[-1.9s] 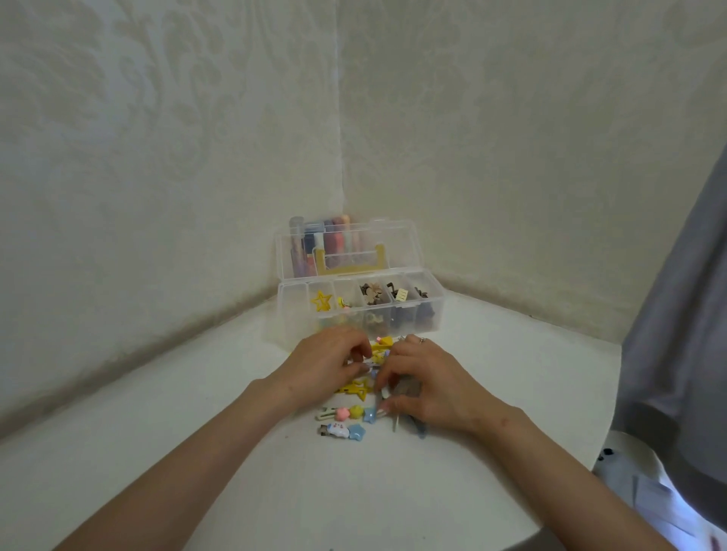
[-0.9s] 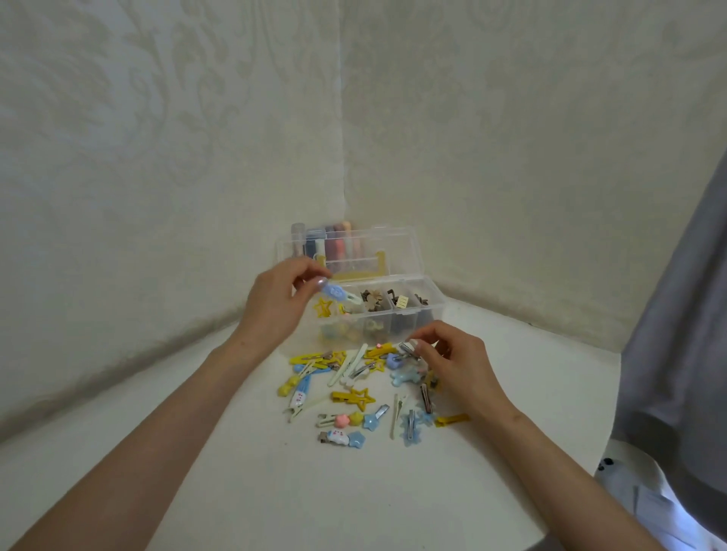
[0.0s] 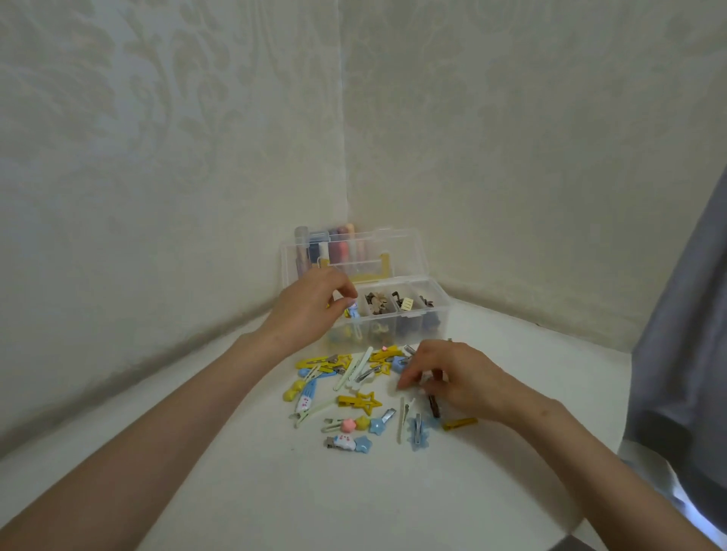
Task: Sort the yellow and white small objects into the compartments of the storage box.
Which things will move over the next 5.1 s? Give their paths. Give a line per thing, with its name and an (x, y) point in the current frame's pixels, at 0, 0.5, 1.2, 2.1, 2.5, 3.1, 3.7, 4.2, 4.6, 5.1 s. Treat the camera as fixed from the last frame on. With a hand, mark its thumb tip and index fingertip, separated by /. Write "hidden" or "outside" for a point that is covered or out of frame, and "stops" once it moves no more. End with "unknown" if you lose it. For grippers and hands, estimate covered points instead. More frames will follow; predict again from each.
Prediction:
pale green hair clip: (402, 419) (377, 350) (327, 301) hidden hidden hidden hidden hidden hidden hidden
white slim hair clip: (361, 364) hidden hidden (364, 350) (365, 347) (375, 315) (349, 277) hidden hidden hidden
pale green clip with yellow beads: (298, 387) (298, 387) (298, 387) (298, 387) (298, 387) (298, 387) (298, 387) (298, 387) (298, 387) (312, 371)
left hand: (353, 295)/(355, 296) (366, 342)/(365, 349) (323, 296)/(320, 298) (357, 287)/(350, 280) (357, 292)/(351, 306) (373, 296)/(366, 300) (342, 255)/(343, 256) (353, 284)/(346, 282) (320, 316)/(318, 314) (317, 374)/(312, 369)
right hand: (423, 382)/(396, 385) (393, 355)/(395, 348) (380, 351)/(368, 347) (378, 352)/(377, 350) (378, 350)/(377, 348) (389, 323)/(389, 318) (385, 326)/(379, 324) (383, 330)/(379, 330) (354, 347)/(342, 339) (337, 356)/(338, 346)

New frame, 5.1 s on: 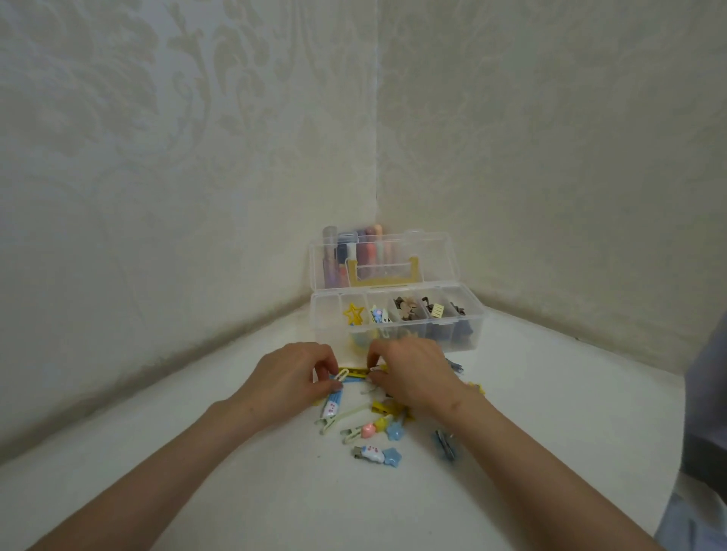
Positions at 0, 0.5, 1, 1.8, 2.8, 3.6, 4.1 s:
yellow bar hair clip: (354, 373) (354, 373) (356, 376) (338, 303) hidden hidden hidden
yellow snap hair clip: hidden (365, 371) (370, 380) (355, 384) (363, 314) (355, 312) (355, 312)
pale green clip with yellow beads: (340, 376) (340, 401) (340, 401) (340, 401) (340, 401) (340, 401) (342, 395)
left hand: (344, 380)/(338, 373) (350, 366)/(348, 358) (349, 361)/(349, 370) (338, 283)/(332, 289) (353, 309)/(357, 306) (348, 289)/(350, 288) (347, 296)/(349, 296)
right hand: (364, 361)/(365, 350) (370, 374)/(379, 366) (371, 371)/(376, 372) (371, 377)/(371, 371) (386, 328)/(382, 335) (366, 368)/(360, 366) (356, 393)/(362, 381)

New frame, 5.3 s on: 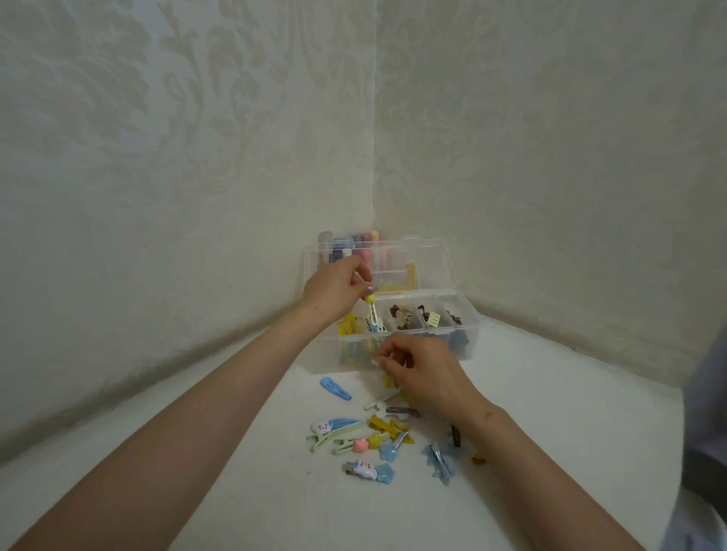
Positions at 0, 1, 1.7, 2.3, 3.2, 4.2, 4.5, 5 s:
long pale green hair clip: (382, 400) (370, 346) (378, 296) (379, 324) hidden hidden hidden hidden
blue snap clip with white animal charm: (331, 426) (331, 426) (331, 426) (331, 426) (342, 390) (346, 337) (328, 307) (346, 335)
pale green alligator hair clip: (334, 435) (334, 435) (334, 435) (334, 435) (349, 401) (358, 353) (357, 357) (360, 350)
left hand: (373, 284)/(368, 282) (361, 322)/(361, 329) (373, 271)/(370, 277) (366, 293)/(365, 296) (344, 328)/(346, 331) (333, 325)/(335, 327) (317, 295)/(320, 296) (353, 296)/(354, 297)
right hand: (376, 357)/(376, 362) (381, 356)/(383, 354) (405, 335)/(395, 330) (393, 339)/(387, 339) (360, 394)/(367, 390) (373, 359)/(381, 361) (372, 361)/(376, 362) (378, 350)/(379, 352)

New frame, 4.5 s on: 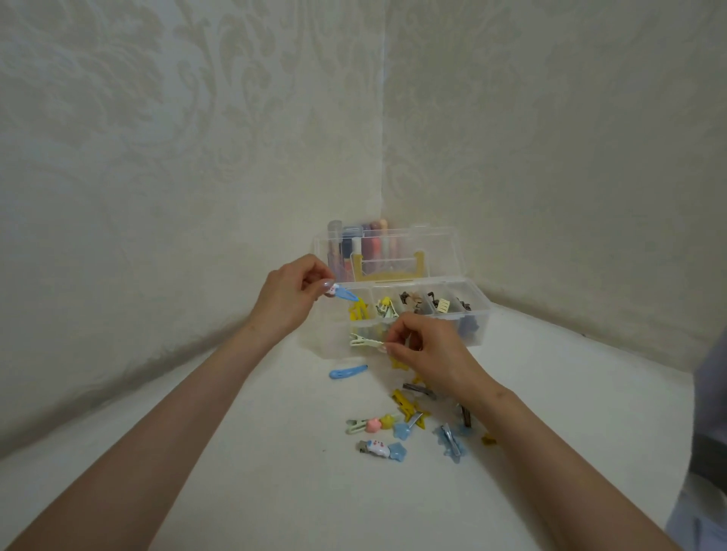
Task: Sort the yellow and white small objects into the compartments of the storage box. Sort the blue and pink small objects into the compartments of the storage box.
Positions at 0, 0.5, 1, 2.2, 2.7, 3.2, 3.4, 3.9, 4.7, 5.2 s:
blue snap clip with white animal charm: (341, 292) (358, 319) (358, 319) (358, 319) (358, 319) (358, 319) hidden hidden hidden hidden
pale green alligator hair clip: (368, 342) (372, 335) (378, 321) (387, 311) hidden hidden hidden hidden hidden hidden
plain blue snap hair clip: (348, 371) (348, 371) (348, 371) (348, 380) (362, 362) (356, 292) (375, 344) stops
left hand: (328, 282)/(332, 283) (363, 283)/(365, 284) (367, 325)/(366, 319) (359, 283)/(355, 292) (359, 349)/(357, 352) (341, 275)/(349, 280) (356, 286)/(362, 289) (390, 308)/(388, 306) (369, 302)/(369, 307) (350, 327)/(351, 322)
right hand: (383, 345)/(388, 347) (389, 335)/(390, 336) (395, 321)/(394, 316) (361, 368)/(360, 362) (374, 361)/(373, 362) (407, 322)/(396, 317) (411, 317)/(398, 314) (427, 302)/(416, 294) (413, 321)/(405, 320) (414, 384)/(405, 375)

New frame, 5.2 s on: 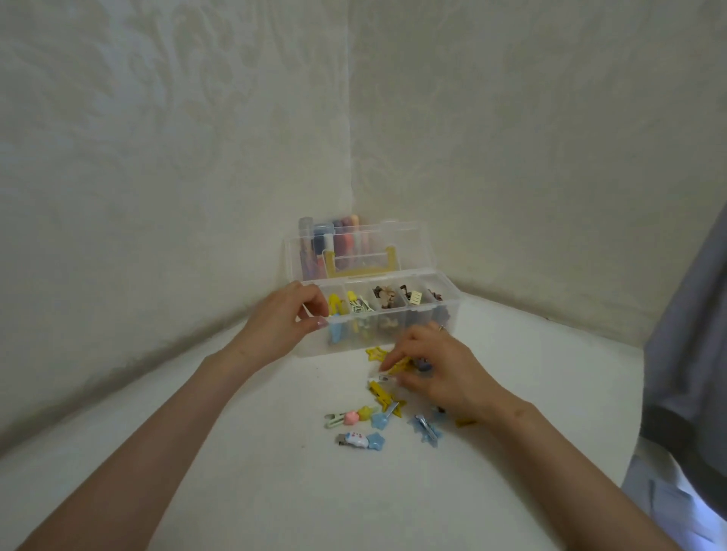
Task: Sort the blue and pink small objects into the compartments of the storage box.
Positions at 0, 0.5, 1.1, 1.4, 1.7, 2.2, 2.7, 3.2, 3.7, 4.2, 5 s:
long yellow star hair clip: (384, 396) (377, 398) (373, 392) (389, 355) (384, 327) (341, 299) (346, 311) stops
yellow star snap clip: hidden hidden hidden hidden hidden hidden (405, 359) (406, 351) (407, 333) (411, 333) (320, 291)
left hand: (325, 323)/(325, 317) (342, 328)/(343, 325) (360, 318)/(358, 319) (387, 351)/(380, 343) (368, 329)/(370, 327) (330, 284)/(331, 282) (346, 298)/(349, 297) (383, 309)/(382, 308) (395, 336)/(396, 332) (400, 332)/(397, 335) (309, 278)/(310, 278)
right hand: (390, 375)/(381, 367) (381, 398)/(369, 379) (382, 389)/(385, 376) (399, 351)/(410, 349) (407, 333)/(405, 329) (397, 364)/(398, 350) (401, 359)/(401, 356) (409, 346)/(405, 336) (417, 340)/(411, 321) (423, 330)/(416, 311) (397, 371)/(402, 359)

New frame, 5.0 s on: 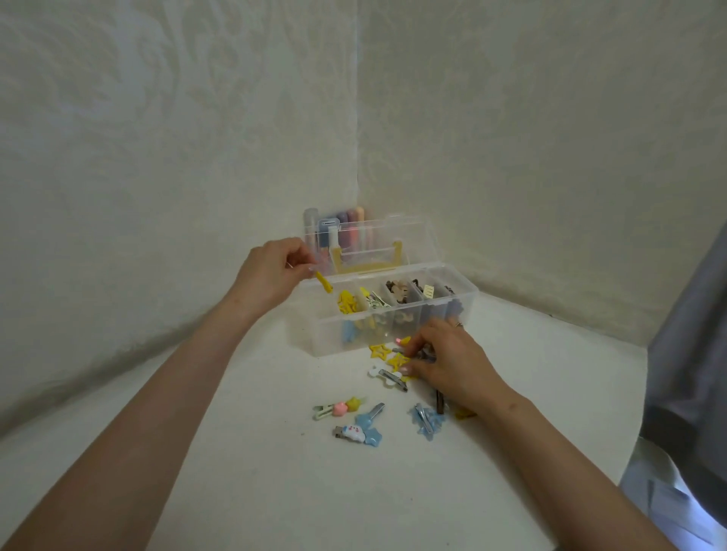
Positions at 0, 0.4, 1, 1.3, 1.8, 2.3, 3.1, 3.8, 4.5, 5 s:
yellow star snap clip: (323, 281) (315, 317) hidden hidden hidden hidden hidden hidden hidden hidden
yellow star snap clip: (398, 361) (400, 358) (402, 325) (367, 295) (350, 305) hidden hidden hidden hidden hidden
yellow star snap clip: (407, 373) (407, 373) (407, 373) (407, 373) (402, 372) (402, 337) (359, 274) (358, 293) hidden hidden
metal clip with yellow star: (379, 352) (379, 352) (379, 352) (379, 352) (379, 352) (379, 352) (374, 351) (388, 360) (389, 365) (397, 366)
left hand: (313, 267)/(313, 268) (320, 281)/(322, 280) (397, 316)/(394, 319) (360, 285)/(359, 293) (338, 286)/(331, 293) (371, 288)/(366, 288) (352, 270)/(354, 275) (350, 288)/(351, 282) (360, 272)/(364, 274) (384, 289)/(388, 293)
right hand: (398, 363)/(404, 352) (397, 360)/(407, 357) (408, 327)/(408, 325) (400, 373)/(397, 358) (397, 372)/(404, 365) (407, 333)/(407, 335) (391, 358)/(374, 347) (384, 359)/(384, 347) (386, 366)/(392, 351) (385, 373)/(401, 362)

